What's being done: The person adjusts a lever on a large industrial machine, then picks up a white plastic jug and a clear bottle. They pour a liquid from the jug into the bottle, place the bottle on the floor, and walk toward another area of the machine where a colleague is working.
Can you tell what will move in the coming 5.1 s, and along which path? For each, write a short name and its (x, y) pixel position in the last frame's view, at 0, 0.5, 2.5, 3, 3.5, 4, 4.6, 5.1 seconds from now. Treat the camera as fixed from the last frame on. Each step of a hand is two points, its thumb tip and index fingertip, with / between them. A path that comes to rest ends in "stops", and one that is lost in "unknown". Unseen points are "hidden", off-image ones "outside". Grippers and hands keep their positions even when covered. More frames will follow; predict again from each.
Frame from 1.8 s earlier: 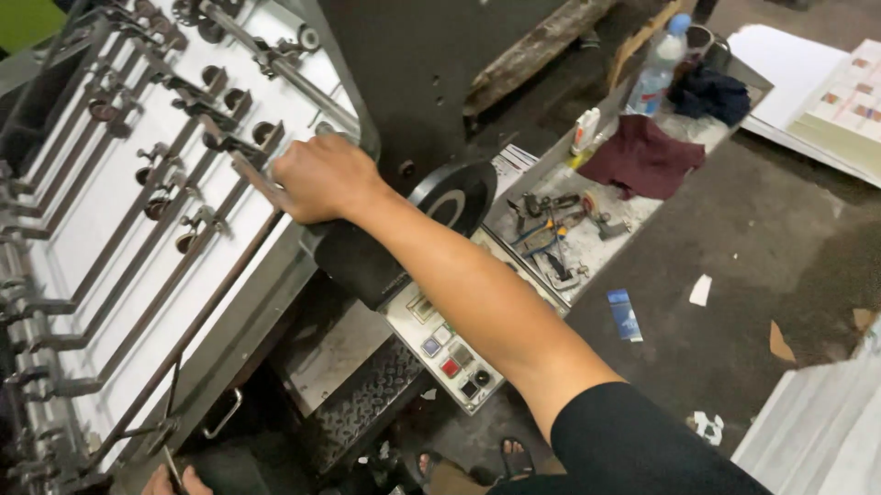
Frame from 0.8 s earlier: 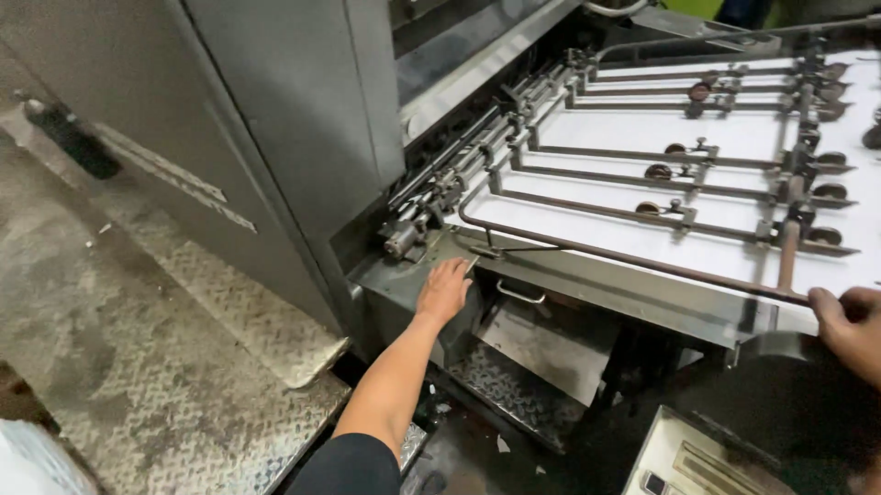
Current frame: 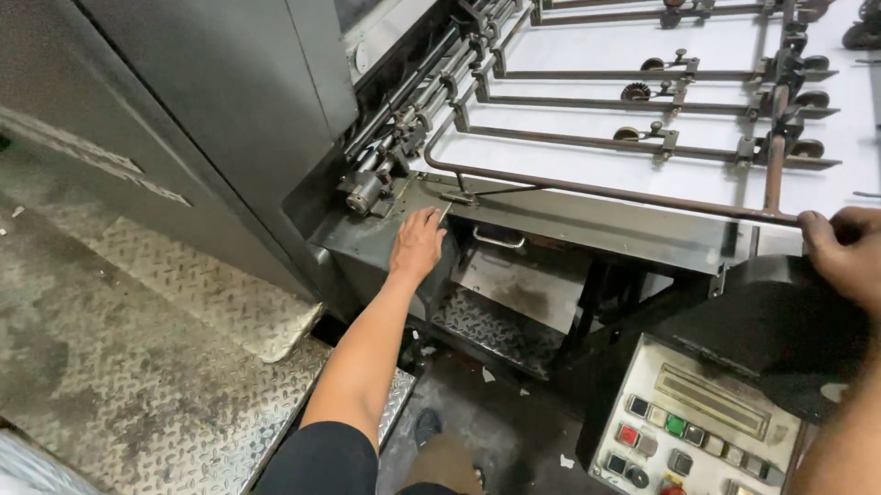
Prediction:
right hand: (808, 221)/(815, 247) (819, 221)/(848, 229) outside (878, 168)/(869, 178) (853, 170)/(853, 180) (843, 193)/(853, 209) (850, 224)/(875, 229) (846, 217)/(867, 229)

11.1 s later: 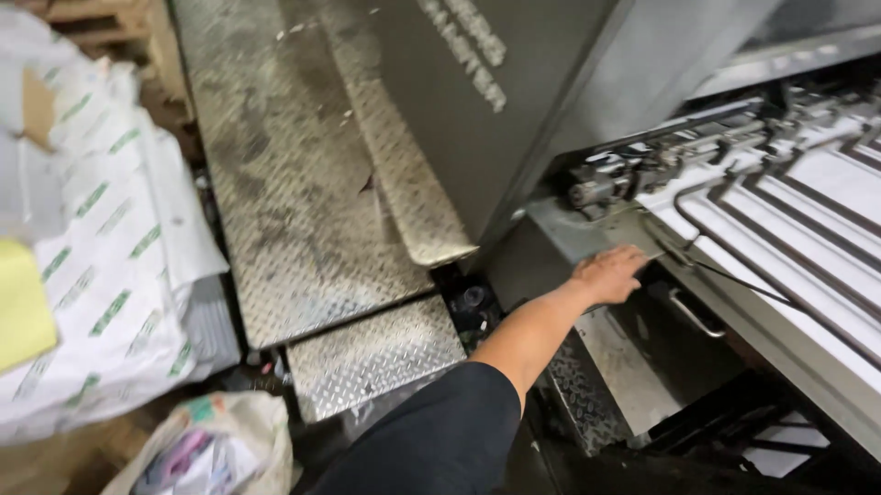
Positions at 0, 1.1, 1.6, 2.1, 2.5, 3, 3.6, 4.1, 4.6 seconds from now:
left hand: (635, 281)/(642, 261) (308, 493)/(310, 491) unknown

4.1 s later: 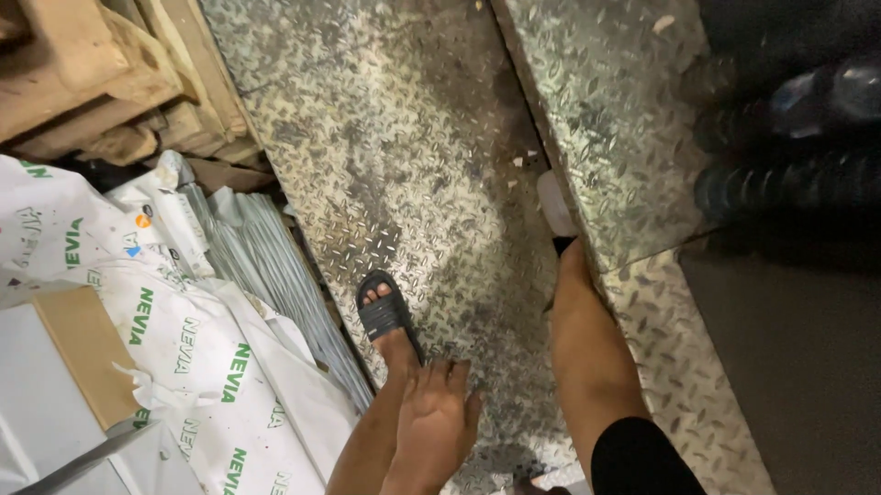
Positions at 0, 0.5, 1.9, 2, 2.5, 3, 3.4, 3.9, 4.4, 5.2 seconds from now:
white plastic jug: (553, 202) (548, 190) (467, 336) (470, 329) (467, 334) (458, 325) stops
small clear plastic bottle: (764, 52) (764, 52) (764, 52) (764, 52) (784, 71) (451, 411) (465, 422) (437, 423) (464, 450) (499, 480)
blue bottle cap: outside outside outside outside outside (519, 419) hidden hidden hidden hidden
left hand: (476, 394)/(465, 364) (477, 392)/(465, 363) (494, 397)/(483, 368) (499, 400)/(485, 372) (494, 403)/(485, 376) (503, 406)/(459, 377) (498, 432)/(484, 397) (487, 433)/(484, 383) (519, 457)/(510, 411) (522, 480)/(519, 470)
right hand: (540, 250)/(551, 238) (547, 222)/(557, 219) (594, 282)/(591, 264) (763, 152)/(825, 115) (836, 41)/outside (499, 422)/(534, 402) (501, 401)/(527, 401) (501, 404)/(518, 380) (557, 450)/(562, 430) (558, 432)/(568, 422)

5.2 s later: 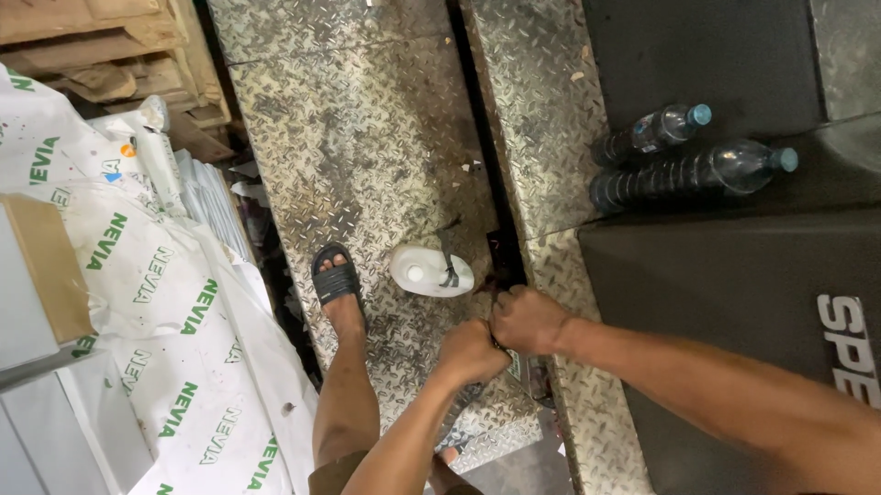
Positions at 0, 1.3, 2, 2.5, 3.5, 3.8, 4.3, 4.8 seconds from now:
small clear plastic bottle: (471, 378) (465, 382) (464, 362) (489, 329) (489, 301) (503, 297) (491, 299) (500, 301)
left hand: (495, 363)/(491, 360) (513, 371)/(500, 362) (497, 351)/(494, 344) (496, 324)/(492, 302) (497, 327)/(493, 284) (506, 307)/(498, 270) (492, 309)/(496, 278) (497, 316)/(491, 280)
right hand: (519, 332)/(526, 325) (530, 369)/(534, 368) (515, 345)/(523, 342) (505, 326)/(514, 325) (508, 336)/(516, 310) (517, 318)/(514, 304) (510, 327)/(506, 308) (504, 334)/(511, 324)

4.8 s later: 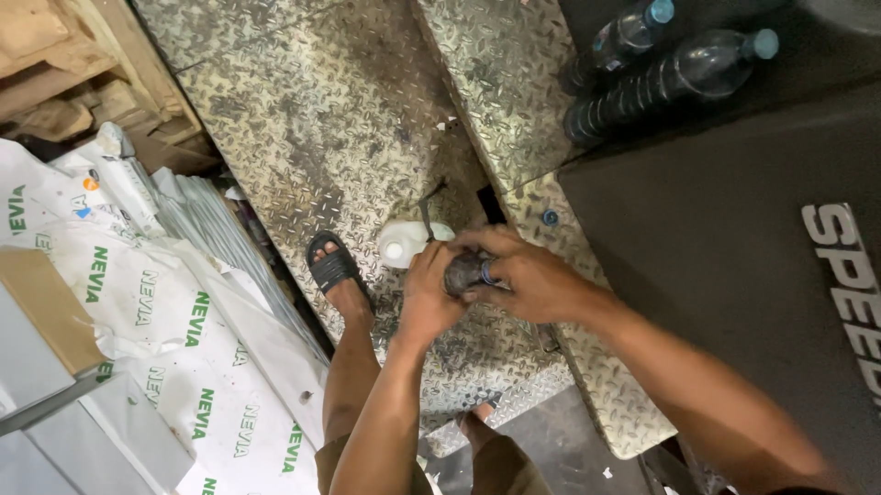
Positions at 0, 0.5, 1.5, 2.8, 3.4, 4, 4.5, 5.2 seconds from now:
white plastic jug: (413, 242) (408, 242) (415, 236) (418, 242) (426, 243) (425, 235) (431, 246) (428, 253)
small clear plastic bottle: (461, 275) (344, 266) (360, 265) (369, 273) (374, 270) (369, 261) (381, 268) (385, 265)
left hand: (472, 288)/(457, 252) (371, 248)/(332, 246) (387, 249)/(351, 243) (398, 255)/(356, 245) (399, 255)/(361, 243) (397, 247)/(360, 235) (413, 254)/(371, 237) (421, 252)/(378, 235)
right hand: (476, 307)/(483, 295) (405, 246)/(407, 233) (388, 273)/(386, 252) (389, 271)/(380, 247) (392, 274)/(383, 251) (360, 260)/(360, 269) (382, 245)/(384, 240) (543, 203)/(543, 176)

